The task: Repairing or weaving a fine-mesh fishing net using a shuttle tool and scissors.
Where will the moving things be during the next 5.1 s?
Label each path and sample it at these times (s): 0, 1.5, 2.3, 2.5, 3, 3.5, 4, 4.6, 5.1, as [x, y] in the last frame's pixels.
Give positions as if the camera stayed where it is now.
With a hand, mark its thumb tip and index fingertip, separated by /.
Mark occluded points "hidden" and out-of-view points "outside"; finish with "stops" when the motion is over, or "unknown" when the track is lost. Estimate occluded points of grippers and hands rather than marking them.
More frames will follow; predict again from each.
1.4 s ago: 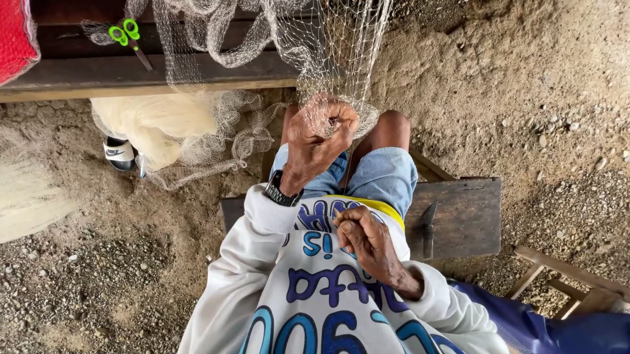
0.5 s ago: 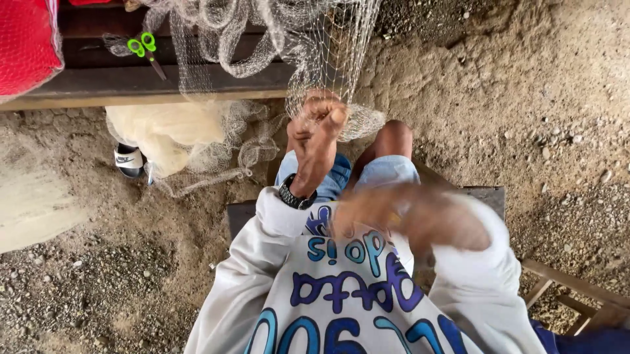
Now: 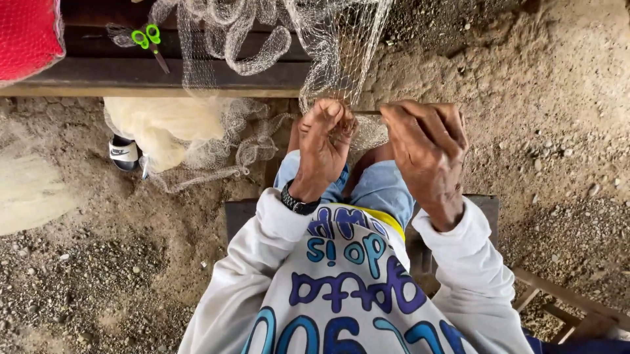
wooden netting shuttle: [368, 112] [340, 97] [428, 48] [417, 54] [424, 55] [395, 105] [468, 52] [410, 98] [374, 110]
left hand: [330, 107]/[339, 114] [339, 117]/[345, 107] [310, 131]/[356, 107] [308, 130]/[351, 105] [307, 138]/[318, 112] [347, 114]/[346, 112] [340, 109]/[340, 115] [335, 116]/[341, 116] [336, 117]/[339, 119]
right hand: [392, 112]/[390, 107] [362, 116]/[360, 100] [389, 76]/[387, 69] [385, 85]/[378, 83] [391, 78]/[389, 73] [390, 131]/[381, 129] [438, 97]/[438, 96] [402, 99]/[392, 102] [391, 107]/[388, 107]

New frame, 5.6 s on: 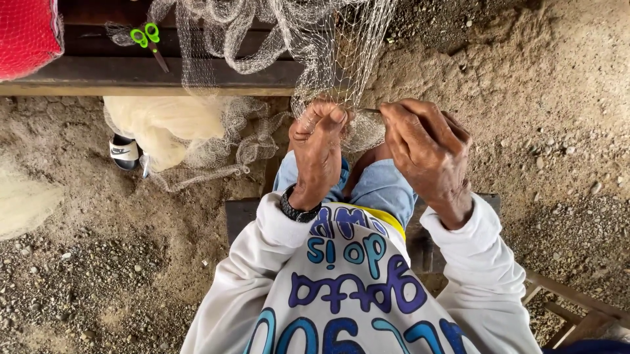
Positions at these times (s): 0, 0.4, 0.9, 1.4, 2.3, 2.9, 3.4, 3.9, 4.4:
white fine-mesh fishing net: [333, 61] [336, 62] [342, 62] [345, 62] [338, 60] [349, 67] [365, 72] [355, 66] [355, 66]
wooden netting shuttle: [372, 110] [366, 110] [374, 110] [384, 97] [493, 210] hidden hidden hidden hidden
left hand: [334, 119]/[343, 116] [339, 117]/[346, 115] [354, 121]/[357, 113] [368, 121]/[363, 115] [349, 119]/[353, 115] [365, 123]/[365, 119] [364, 133]/[375, 131] [368, 115]/[367, 115] [362, 113]/[372, 111]
right hand: [394, 112]/[388, 107] [386, 108]/[380, 102] [383, 117]/[382, 105] [367, 134]/[386, 115] [575, 234]/[539, 216] [384, 253]/[368, 248] [355, 216]/[343, 217] [375, 211]/[364, 212] [420, 204]/[402, 187]

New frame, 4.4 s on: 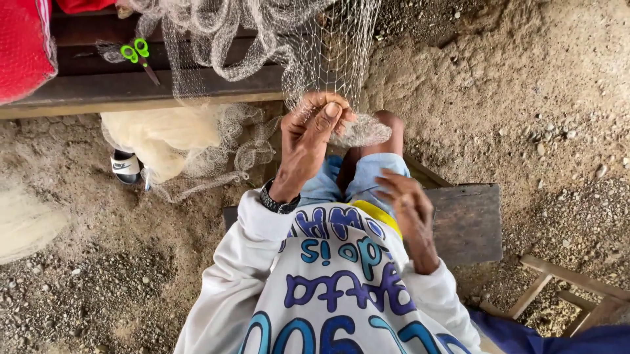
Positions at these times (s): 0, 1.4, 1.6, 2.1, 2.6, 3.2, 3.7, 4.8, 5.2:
white fine-mesh fishing net: [325, 61] [416, 47] [422, 48] [409, 47] [396, 49] [391, 50] [386, 53] [383, 51] [292, 25]
black-handled knife: hidden [426, 230] [431, 189] [441, 139] [435, 114] [420, 118] [418, 119] [399, 149] [456, 200]
left hand: [336, 107]/[346, 105] [417, 105]/[449, 101] [417, 109]/[448, 104] [419, 120]/[433, 109] [415, 120]/[423, 101] [411, 120]/[413, 97] [391, 118]/[410, 103] [396, 122]/[407, 104] [301, 78]/[308, 68]
right hand: [408, 195]/[390, 180] [428, 207]/[422, 215] [421, 173]/[405, 175] [447, 124]/[428, 132] [437, 114]/[414, 118] [426, 109]/[406, 122] [424, 109]/[408, 127] [401, 131]/[395, 121] [528, 196]/[496, 208]

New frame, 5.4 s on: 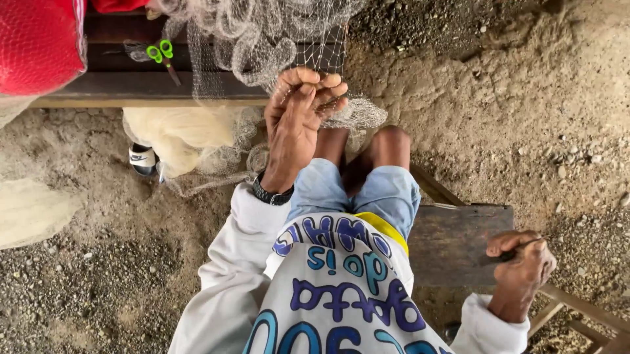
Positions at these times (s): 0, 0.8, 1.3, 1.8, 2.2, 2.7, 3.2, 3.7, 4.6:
white fine-mesh fishing net: [305, 49] [320, 61] [298, 72] [337, 84] [337, 78] [345, 74] [340, 77] [355, 90] [133, 71]
wooden netting shuttle: [527, 244] [438, 226] [438, 226] [438, 226] [438, 226] [438, 226] [438, 226] [438, 226] [418, 127]
black-handled knife: [497, 257] [433, 283] [433, 256] hidden hidden hidden hidden hidden hidden
left hand: [306, 88]/[316, 80] [340, 106]/[344, 95] [317, 110]/[331, 101] [352, 128]/[364, 120] [360, 134]/[367, 125] [353, 118]/[366, 110] [349, 127]/[355, 116] [365, 133]/[370, 135] [168, 179]/[134, 173]
right hand: [528, 241]/[507, 246] [447, 272]/[436, 280] [452, 250]/[451, 254] [439, 175]/[434, 164] [360, 160]/[372, 130] [367, 161]/[385, 158] [369, 164]/[382, 169] [370, 166]/[378, 166] [422, 145]/[412, 140]

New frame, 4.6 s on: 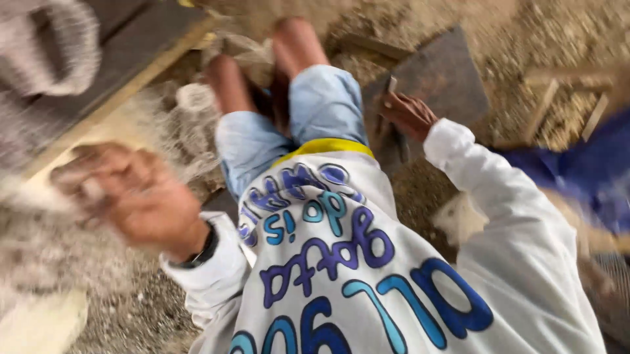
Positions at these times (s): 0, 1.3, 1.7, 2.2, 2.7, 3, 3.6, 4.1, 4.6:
white fine-mesh fishing net: [49, 54] [276, 81] [262, 79] [263, 84] [273, 73] [277, 69] [280, 63] [270, 72] [270, 80]
wooden netting shuttle: [388, 98] [400, 144] [312, 144] [263, 117] [370, 198] [376, 215] [292, 213] [293, 102] [450, 56]
left hand: [116, 175]/[72, 172] [301, 131]/[309, 128] [287, 129]/[300, 119] [295, 148]/[307, 126] [287, 130]/[310, 111] [283, 127]/[314, 106] [281, 120]/[322, 108] [305, 134]/[309, 120] [296, 126]/[300, 120]
right hand: [393, 117]/[384, 113] [414, 137]/[414, 137] [334, 125]/[337, 121] [311, 90]/[315, 89] [354, 194]/[372, 168] [360, 245]/[361, 243] [308, 197]/[312, 181] [321, 99]/[328, 83] outside

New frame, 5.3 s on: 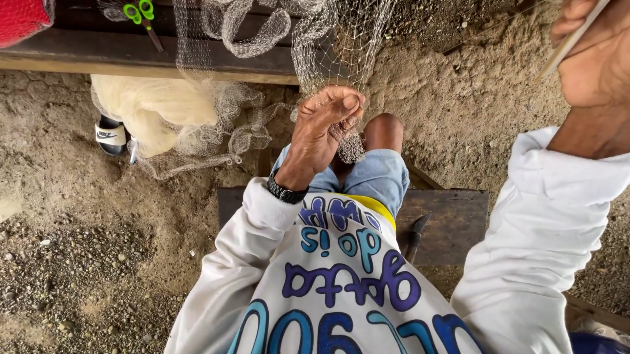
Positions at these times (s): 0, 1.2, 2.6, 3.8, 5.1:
white fine-mesh fishing net: [333, 57] [333, 56] [336, 61] [343, 56] [346, 59]
wooden netting shuttle: [579, 34] [381, 90] [385, 292] [431, 100] [387, 111]
left hand: [353, 102]/[354, 102] [350, 105]/[352, 99] [312, 114]/[354, 110] [366, 124]/[367, 121] [371, 124]/[371, 116]
right hand: outside/[595, 4] [398, 83]/[393, 77] [365, 283]/[358, 283] [428, 92]/[429, 90] [402, 110]/[396, 107]

